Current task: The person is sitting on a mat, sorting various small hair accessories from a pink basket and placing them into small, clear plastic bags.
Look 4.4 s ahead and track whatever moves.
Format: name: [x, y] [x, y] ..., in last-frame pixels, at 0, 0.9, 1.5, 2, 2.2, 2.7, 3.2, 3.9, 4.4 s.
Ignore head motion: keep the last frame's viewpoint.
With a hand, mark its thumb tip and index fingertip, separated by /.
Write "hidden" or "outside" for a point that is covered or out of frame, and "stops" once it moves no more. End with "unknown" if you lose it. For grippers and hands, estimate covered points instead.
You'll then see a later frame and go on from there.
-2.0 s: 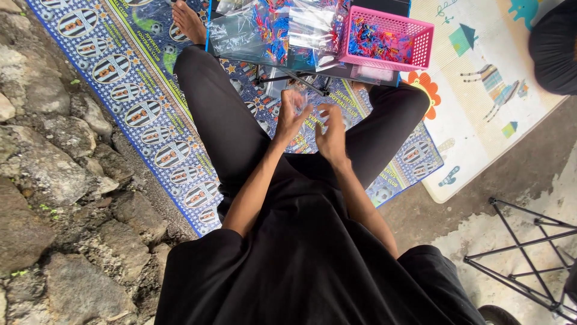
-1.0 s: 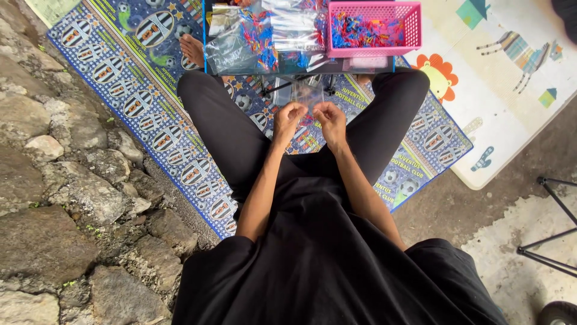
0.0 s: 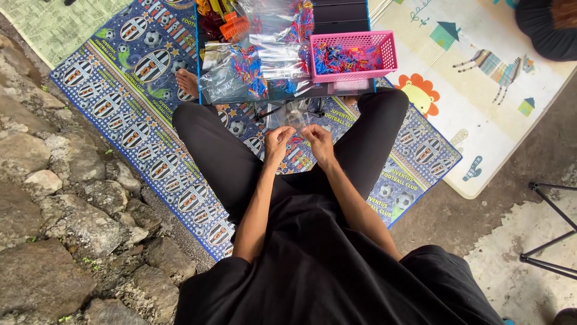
clear plastic bag of colorful hair accessories: [298, 122] [299, 111] [297, 112] [338, 7] [339, 7] [325, 10] [332, 14] stops
small clear plastic bag: hidden hidden hidden hidden hidden hidden hidden [344, 85] [307, 117]
left hand: [294, 129]/[296, 131] [292, 121]/[295, 123] [288, 122]/[290, 121] [282, 124]/[288, 126] [282, 122]/[288, 126] [281, 121]/[286, 124] [290, 124]/[291, 128] [291, 130]/[291, 133] [281, 119]/[295, 126]
right hand: [301, 129]/[302, 133] [302, 125]/[305, 131] [301, 126]/[304, 129] outside outside outside [330, 97]/[327, 103] [342, 89]/[338, 95] [320, 133]/[312, 141]

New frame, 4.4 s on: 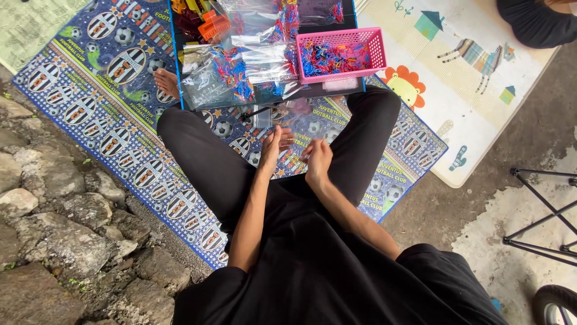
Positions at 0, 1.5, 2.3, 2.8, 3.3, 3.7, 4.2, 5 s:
small clear plastic bag: [302, 122] [287, 126] [291, 127] [291, 128] [289, 130] [291, 130] [290, 131] [295, 131]
left hand: [276, 125]/[290, 131] [291, 128]/[286, 122] [294, 135]/[288, 135] [295, 133]/[288, 134] [297, 136]/[290, 135] [293, 135]/[291, 135] [294, 134]/[290, 135] [295, 146]/[291, 120]
right hand: [317, 138]/[309, 146] [290, 126]/[294, 112] [290, 130]/[296, 130] [294, 130]/[293, 125] [289, 131]/[288, 127] [298, 124]/[295, 119] [294, 130]/[295, 127] [298, 130]/[290, 135]

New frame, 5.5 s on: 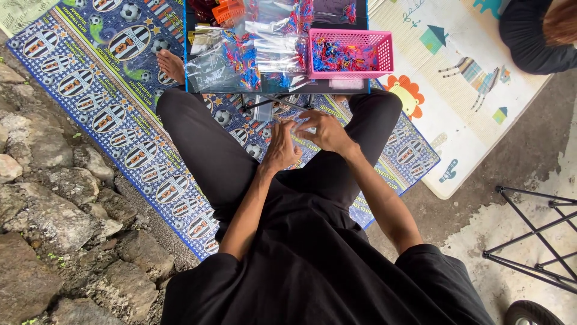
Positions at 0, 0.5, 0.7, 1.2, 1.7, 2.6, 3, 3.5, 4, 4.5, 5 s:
left hand: [293, 148]/[297, 122] [294, 146]/[297, 126] [297, 140]/[300, 119] [300, 138]/[298, 119] stops
right hand: [297, 132]/[296, 131] [296, 151]/[294, 138] [305, 130]/[305, 132] [304, 138]/[301, 130] [304, 135]/[304, 125] [342, 55]/[340, 51] [332, 59]/[330, 51] [341, 46]/[338, 47] [349, 44]/[344, 43] [310, 100]/[306, 96] [291, 121]/[292, 120]

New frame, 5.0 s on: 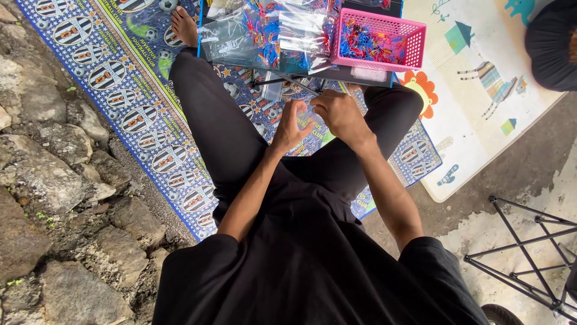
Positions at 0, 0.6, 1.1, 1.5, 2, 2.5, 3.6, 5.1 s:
right hand: [311, 106]/[312, 105] [368, 52]/[366, 45] [361, 44]/[355, 40] [375, 39]/[370, 39] [363, 46]/[360, 44] [364, 45]/[361, 42] [376, 48]/[373, 42] [317, 100]/[318, 99]

